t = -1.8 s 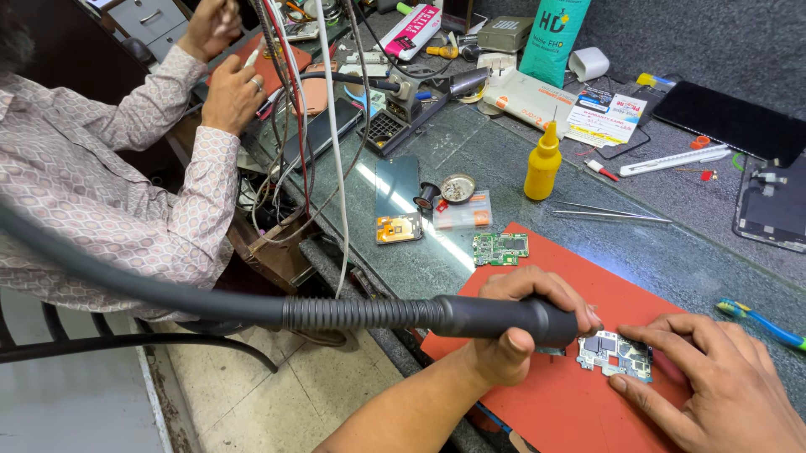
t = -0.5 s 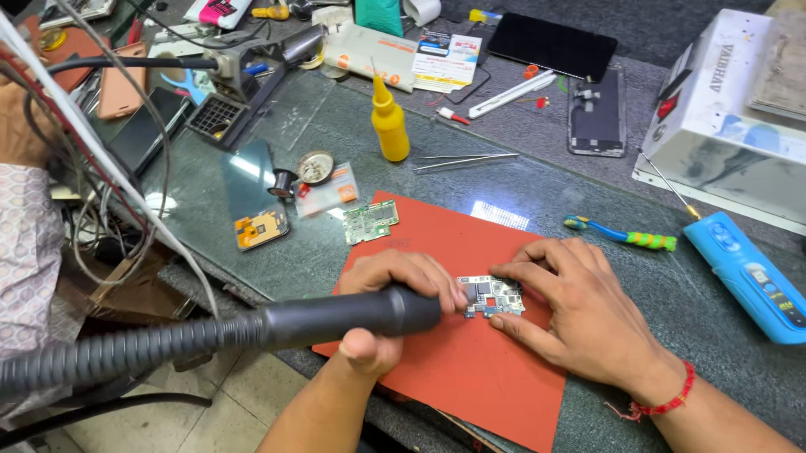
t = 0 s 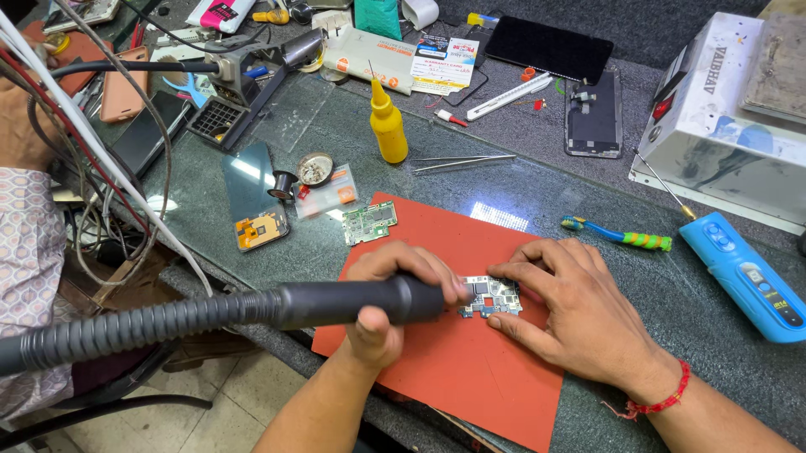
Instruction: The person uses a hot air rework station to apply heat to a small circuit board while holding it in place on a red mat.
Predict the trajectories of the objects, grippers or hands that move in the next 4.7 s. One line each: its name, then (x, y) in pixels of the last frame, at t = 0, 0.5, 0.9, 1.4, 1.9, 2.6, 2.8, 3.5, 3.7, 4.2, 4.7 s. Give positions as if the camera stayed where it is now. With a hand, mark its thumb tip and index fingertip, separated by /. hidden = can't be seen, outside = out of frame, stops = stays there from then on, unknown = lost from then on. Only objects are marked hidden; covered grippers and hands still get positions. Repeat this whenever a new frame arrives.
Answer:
black hot air gun with hose: (363, 302) (367, 294) (369, 306) (354, 305) (350, 287) (373, 302) (369, 283) (379, 299) (370, 293) (378, 304) (365, 291)
left hand: (361, 322)/(426, 282) (366, 314)/(429, 282) (359, 327)/(432, 289) (357, 328)/(424, 279) (345, 305)/(414, 270) (374, 329)/(438, 282) (365, 307)/(430, 269) (374, 322)/(439, 286) (367, 321)/(436, 287) (368, 334)/(437, 295) (356, 311)/(428, 278)

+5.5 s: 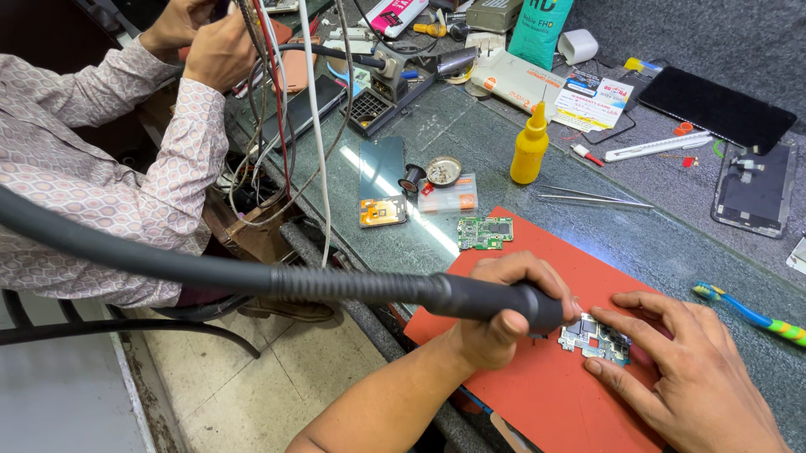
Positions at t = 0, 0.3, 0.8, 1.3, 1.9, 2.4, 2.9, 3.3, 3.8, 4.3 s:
black hot air gun with hose: (496, 301) (499, 305) (483, 283) (494, 312) (493, 304) (498, 301) (493, 294) (483, 284) (489, 301) (500, 318)
left hand: (510, 328)/(554, 297) (501, 324)/(555, 320) (486, 295)/(538, 293) (514, 340)/(549, 313) (500, 323)/(545, 309) (494, 317)/(547, 316) (496, 310)/(549, 313) (464, 289)/(537, 306) (487, 321)/(550, 311) (521, 352)/(557, 318)

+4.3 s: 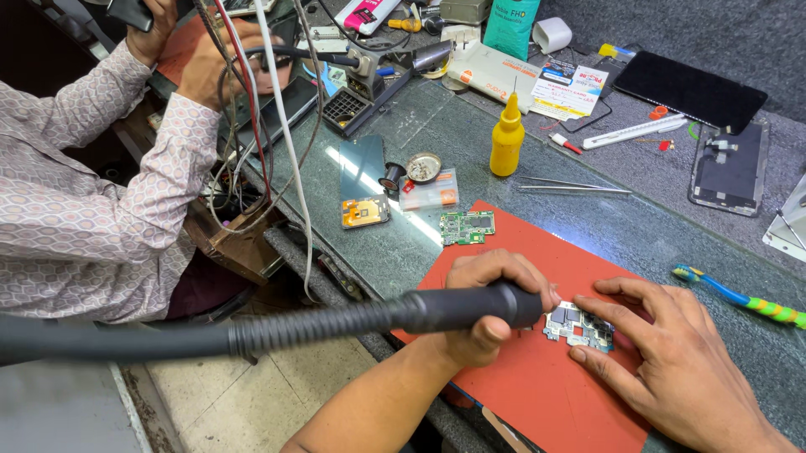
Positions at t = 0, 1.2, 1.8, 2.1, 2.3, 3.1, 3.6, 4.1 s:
left hand: (494, 340)/(536, 304) (491, 311)/(531, 301) (487, 321)/(532, 307) (490, 339)/(536, 308) (486, 325)/(534, 301) (503, 341)/(540, 307) (489, 313)/(529, 300) (512, 331)/(536, 308)

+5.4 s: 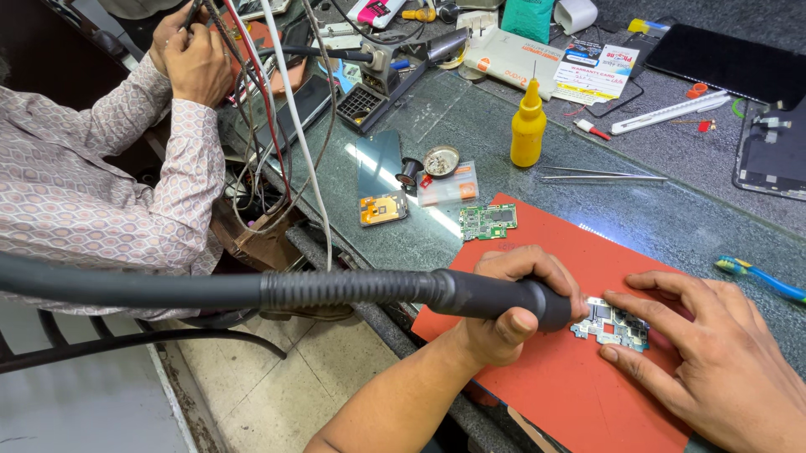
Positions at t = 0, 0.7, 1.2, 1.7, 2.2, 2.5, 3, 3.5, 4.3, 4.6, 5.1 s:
black hot air gun with hose: (501, 298) (498, 297) (494, 301) (499, 304) (508, 310) (508, 319) (495, 302) (499, 302) (670, 203) (609, 195) (616, 177)
left hand: (521, 327)/(560, 296) (517, 322)/(558, 293) (513, 323)/(551, 294) (531, 328)/(558, 293) (539, 341)/(570, 298) (544, 355)/(564, 303) (511, 330)/(557, 301) (518, 328)/(559, 300) (726, 226)/(688, 246) (634, 208)/(645, 251) (643, 189)/(651, 250)
right hand: (613, 354)/(616, 300) (610, 354)/(611, 298) (610, 355)/(615, 300) (607, 356)/(612, 301) (611, 358)/(616, 300) (609, 358)/(615, 299) (608, 357)/(614, 298) (605, 356)/(613, 300) (636, 349)/(644, 295) (632, 335)/(648, 288) (626, 346)/(641, 302)

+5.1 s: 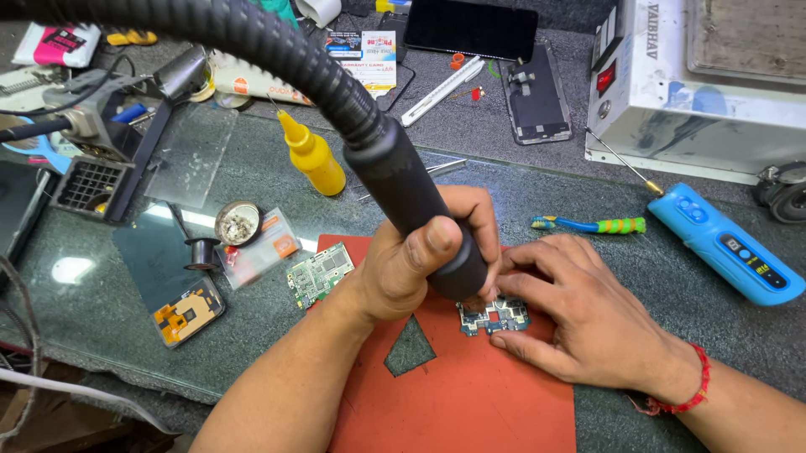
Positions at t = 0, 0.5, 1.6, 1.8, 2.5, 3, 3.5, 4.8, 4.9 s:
black hot air gun with hose: (416, 209) (434, 229) (450, 246) (453, 244) (449, 203) (452, 207) (454, 202) (436, 240) (431, 236)
left hand: (442, 232)/(481, 260) (462, 262)/(484, 276) (494, 282)/(502, 280) (505, 271)/(493, 277) (468, 214)/(488, 242) (471, 214)/(488, 258) (473, 215)/(494, 241) (477, 270)/(483, 285) (474, 273)/(480, 284)
right hand: (500, 342)/(495, 294) (504, 347)/(496, 299) (501, 349)/(506, 297) (511, 344)/(513, 289) unknown

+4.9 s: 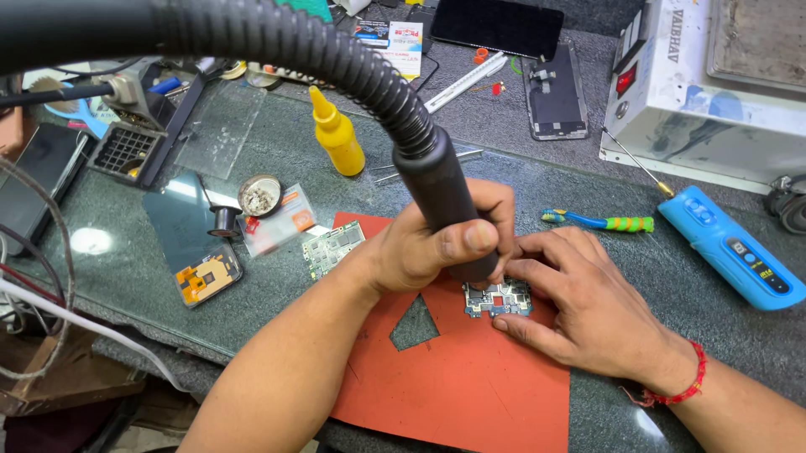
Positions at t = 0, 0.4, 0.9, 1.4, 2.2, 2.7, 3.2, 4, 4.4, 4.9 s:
black hot air gun with hose: (446, 204) (443, 202) (443, 204) (432, 197) (428, 190) (437, 192) (448, 204) (445, 206) (441, 203) (440, 200)
left hand: (487, 238)/(491, 259) (477, 230)/(487, 259) (469, 233)/(484, 263) (463, 224)/(481, 254) (458, 213)/(480, 247) (464, 213)/(479, 253) (471, 224)/(484, 263) (469, 221)/(487, 258) stops

